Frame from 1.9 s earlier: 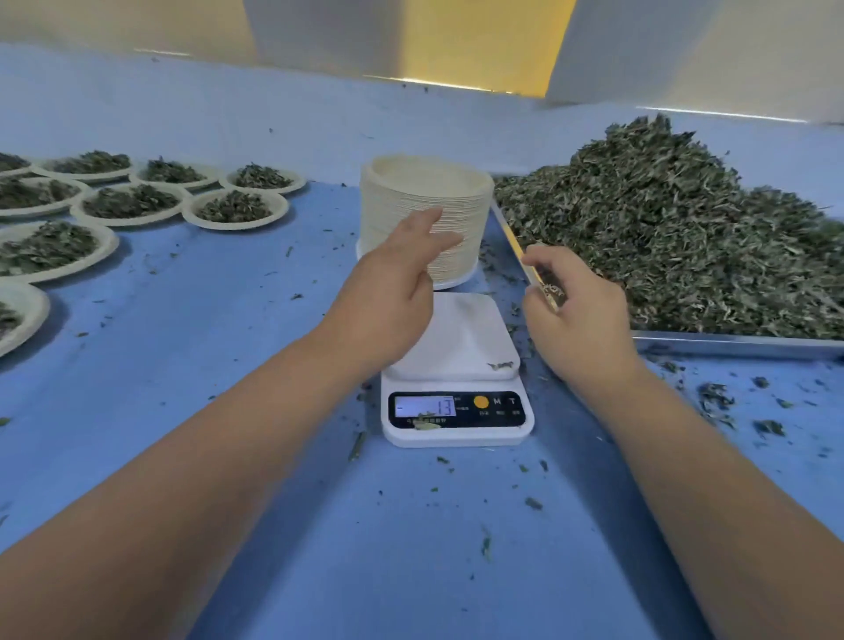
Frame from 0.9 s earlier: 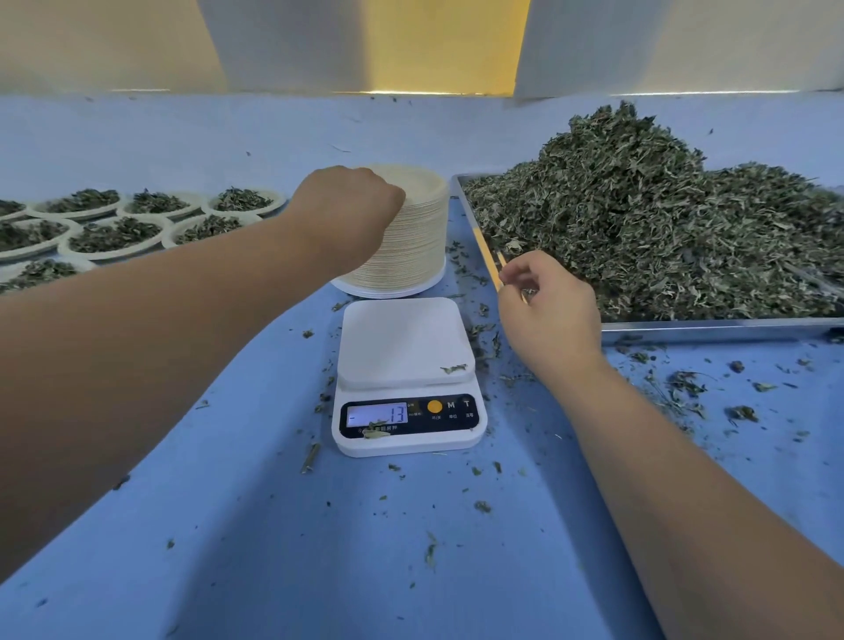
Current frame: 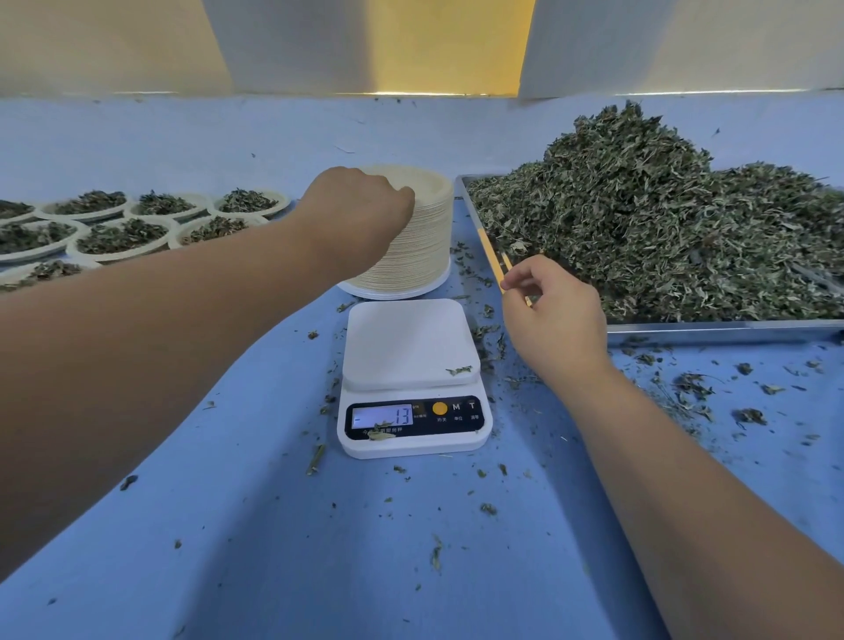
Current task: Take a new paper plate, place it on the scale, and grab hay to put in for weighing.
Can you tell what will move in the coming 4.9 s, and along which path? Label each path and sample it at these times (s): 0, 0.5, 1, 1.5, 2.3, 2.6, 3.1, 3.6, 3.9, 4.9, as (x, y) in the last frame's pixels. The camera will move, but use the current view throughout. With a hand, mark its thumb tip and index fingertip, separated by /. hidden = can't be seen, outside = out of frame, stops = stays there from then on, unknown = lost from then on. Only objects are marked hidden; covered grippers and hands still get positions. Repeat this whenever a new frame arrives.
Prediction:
beige paper plate: (406, 182) (405, 179) (398, 177) (443, 217) (399, 317) (402, 330) stops
left hand: (360, 210)/(376, 210) (365, 205)/(410, 177) (355, 192)/(373, 175) (353, 228)/(388, 208) (315, 301)/(332, 284) (317, 308)/(333, 290) (307, 307)/(333, 298) (306, 297)/(334, 294) (309, 296)/(337, 291) (304, 271)/(321, 266)
right hand: (517, 290)/(507, 282) (515, 290)/(506, 286) (516, 290)/(507, 287) (519, 281)/(547, 225) (493, 304)/(468, 281) (511, 313)/(463, 289) (517, 301)/(500, 271) (515, 299)/(511, 290) (516, 298)/(510, 288) (496, 216)/(490, 217)

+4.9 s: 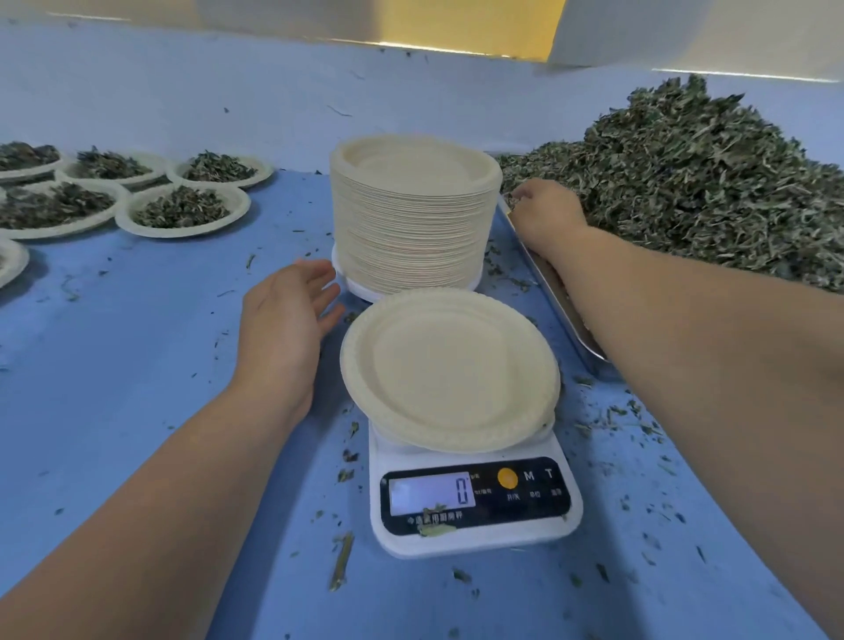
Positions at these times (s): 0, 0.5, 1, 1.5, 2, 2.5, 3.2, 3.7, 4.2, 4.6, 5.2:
handful of hay: hidden hidden hidden hidden hidden hidden (581, 279) (612, 219) (606, 196) (439, 244) (446, 334)
left hand: (306, 270)/(327, 264) (308, 272)/(332, 264) (315, 277)/(336, 266) (315, 285)/(336, 268) (309, 284)/(333, 269) (312, 286)/(334, 270) (311, 289)/(337, 275) (315, 290)/(339, 277) (298, 285)/(318, 272) (282, 320)/(317, 304) (302, 319)/(329, 314)
right hand: (532, 205)/(521, 205) (526, 239)/(530, 251) (615, 217)/(660, 161) (587, 258)/(600, 226) (557, 225)/(583, 201) (567, 262)/(581, 230) (572, 277)/(581, 259) (592, 220)/(601, 210) (593, 194)/(604, 182) (420, 218)/(440, 229) (448, 349)/(403, 300)

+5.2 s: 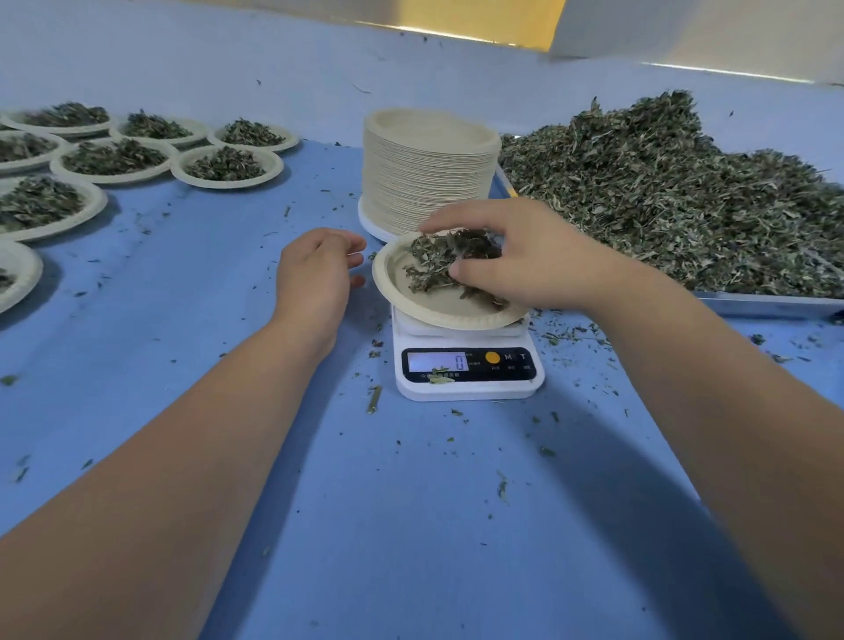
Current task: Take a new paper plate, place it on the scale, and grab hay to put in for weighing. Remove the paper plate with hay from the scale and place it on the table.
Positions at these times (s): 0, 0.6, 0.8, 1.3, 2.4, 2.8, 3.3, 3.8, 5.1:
beige paper plate: (451, 280) (451, 280) (451, 280) (454, 280) (175, 241) (153, 217) (151, 213) (166, 214) (166, 214)
beige paper plate: (433, 133) (433, 133) (433, 133) (433, 133) (433, 133) (433, 133) (433, 133) (433, 133) (454, 117)
handful of hay: (451, 263) (458, 265) (458, 265) (458, 265) (183, 231) (161, 211) (161, 206) (174, 204) (174, 204)
left hand: (341, 246)/(361, 244) (348, 255)/(372, 255) (347, 256)/(374, 257) (378, 242)/(397, 241) (67, 248)/(100, 257) (91, 249)/(117, 252) (116, 243)/(107, 217) (330, 193)/(357, 170) (418, 138)/(452, 109)
right hand: (454, 261)/(423, 224) (576, 248)/(593, 288) (577, 249)/(592, 284) (535, 240)/(531, 251) (178, 272)/(222, 263) (161, 249)/(200, 242) (163, 236)/(211, 205) (408, 211)/(418, 243) (570, 260)/(557, 268)

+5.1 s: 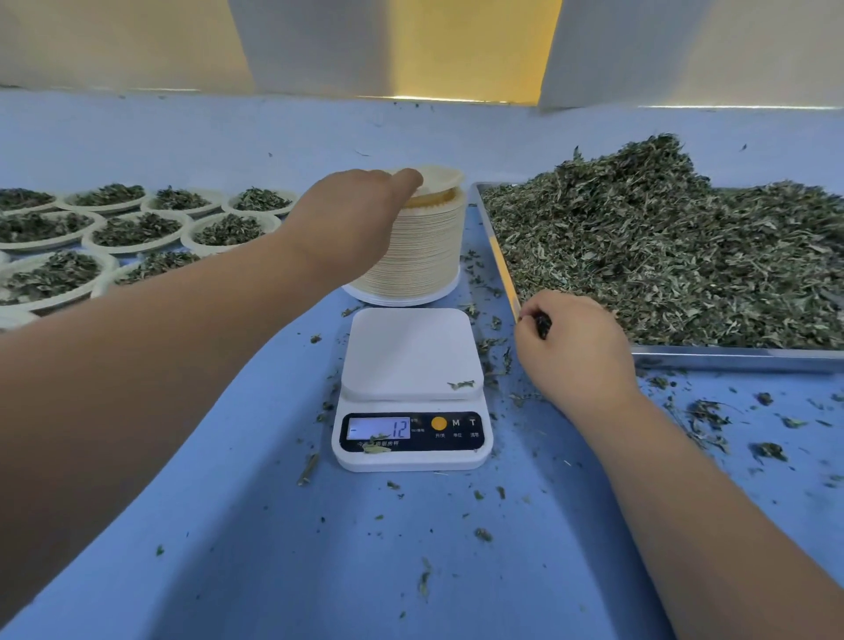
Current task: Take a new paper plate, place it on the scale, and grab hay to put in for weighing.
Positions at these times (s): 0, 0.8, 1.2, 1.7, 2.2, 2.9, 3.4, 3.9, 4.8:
beige paper plate: (411, 181) (484, 236) (473, 273) (411, 324) (400, 338) (407, 342) stops
left hand: (370, 204)/(405, 175) (398, 212)/(429, 212) (383, 257)/(410, 247) (351, 317)/(358, 286) (332, 325)/(332, 293) (304, 292)/(335, 299) (309, 291)/(339, 299) (313, 294)/(344, 298) (441, 377)/(457, 379)
right hand: (532, 316)/(522, 324) (540, 299)/(580, 244) (533, 303)/(539, 272) (497, 323)/(487, 297) (506, 343)/(468, 311) (529, 330)/(501, 301) (515, 316)/(512, 295) (508, 301)/(543, 333) (523, 298)/(544, 329)

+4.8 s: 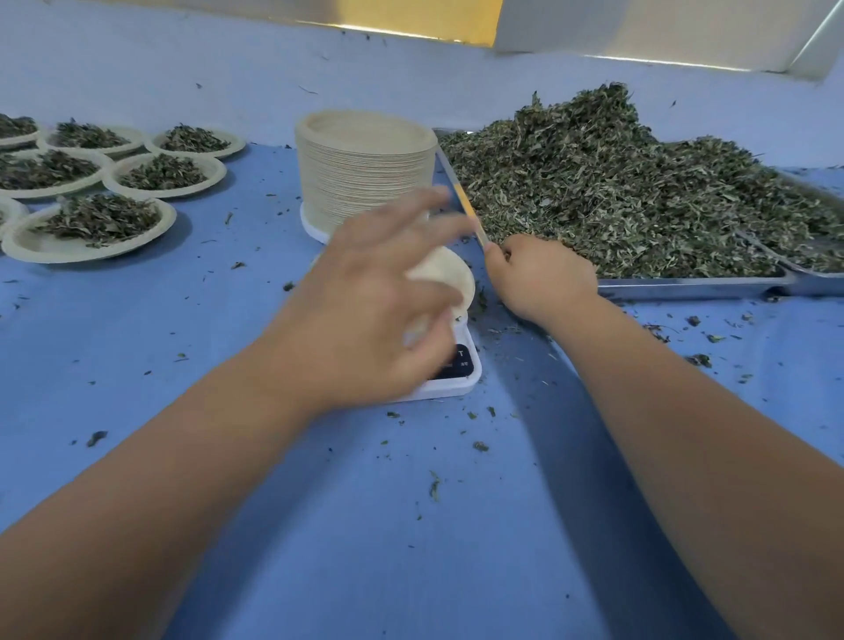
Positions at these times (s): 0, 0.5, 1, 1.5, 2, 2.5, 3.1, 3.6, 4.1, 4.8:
handful of hay: hidden hidden hidden hidden (520, 219) (512, 217) (380, 230) (382, 284) stops
left hand: (443, 306)/(453, 310) (469, 365)/(454, 382) (479, 362)/(450, 384) (421, 289)/(426, 294) (261, 244)/(282, 223) (281, 244)/(293, 224) (288, 243)/(304, 227) (297, 248)/(317, 229) stops
right hand: (496, 239)/(514, 269) (493, 242)/(512, 268) (494, 243)/(510, 269) (491, 239)/(516, 272) (511, 207)/(533, 239) (507, 210)/(528, 235) (356, 211)/(376, 229) (445, 209)/(448, 226) (471, 233)/(498, 262) (501, 216)/(521, 245)

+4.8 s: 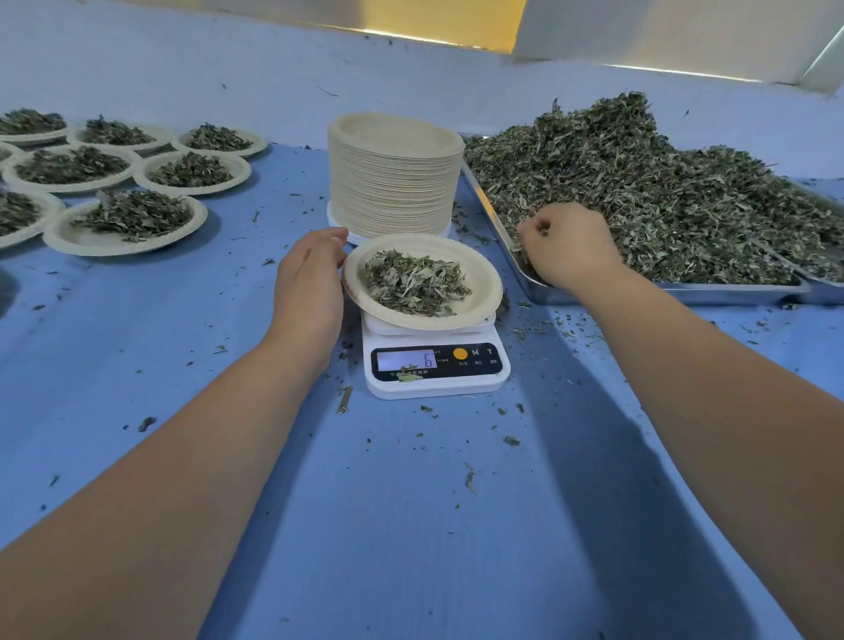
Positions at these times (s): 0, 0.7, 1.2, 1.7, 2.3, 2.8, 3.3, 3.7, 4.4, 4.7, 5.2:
small pinch of hay: (538, 230) (554, 209) (419, 241) (418, 252) (418, 252) (407, 250) (413, 228) (417, 233) (400, 236) (402, 240) (564, 234)
left hand: (335, 250)/(356, 232) (334, 249)/(356, 234) (328, 247)/(352, 234) (333, 246)/(356, 232) (340, 249)/(361, 240) (339, 251)/(364, 244) (339, 248)/(364, 238) (341, 245)/(364, 235) (411, 243)/(394, 215) (407, 248)/(397, 223) (364, 244)/(377, 216)
right hand: (525, 220)/(544, 248) (538, 189)/(547, 227) (405, 215)/(421, 230) (517, 238)/(512, 255) (516, 249)/(505, 256) (381, 246)/(400, 244) (413, 198)/(418, 207) (419, 208)/(416, 212) (413, 225)/(404, 222) (412, 229)/(407, 225) (563, 224)/(560, 215)

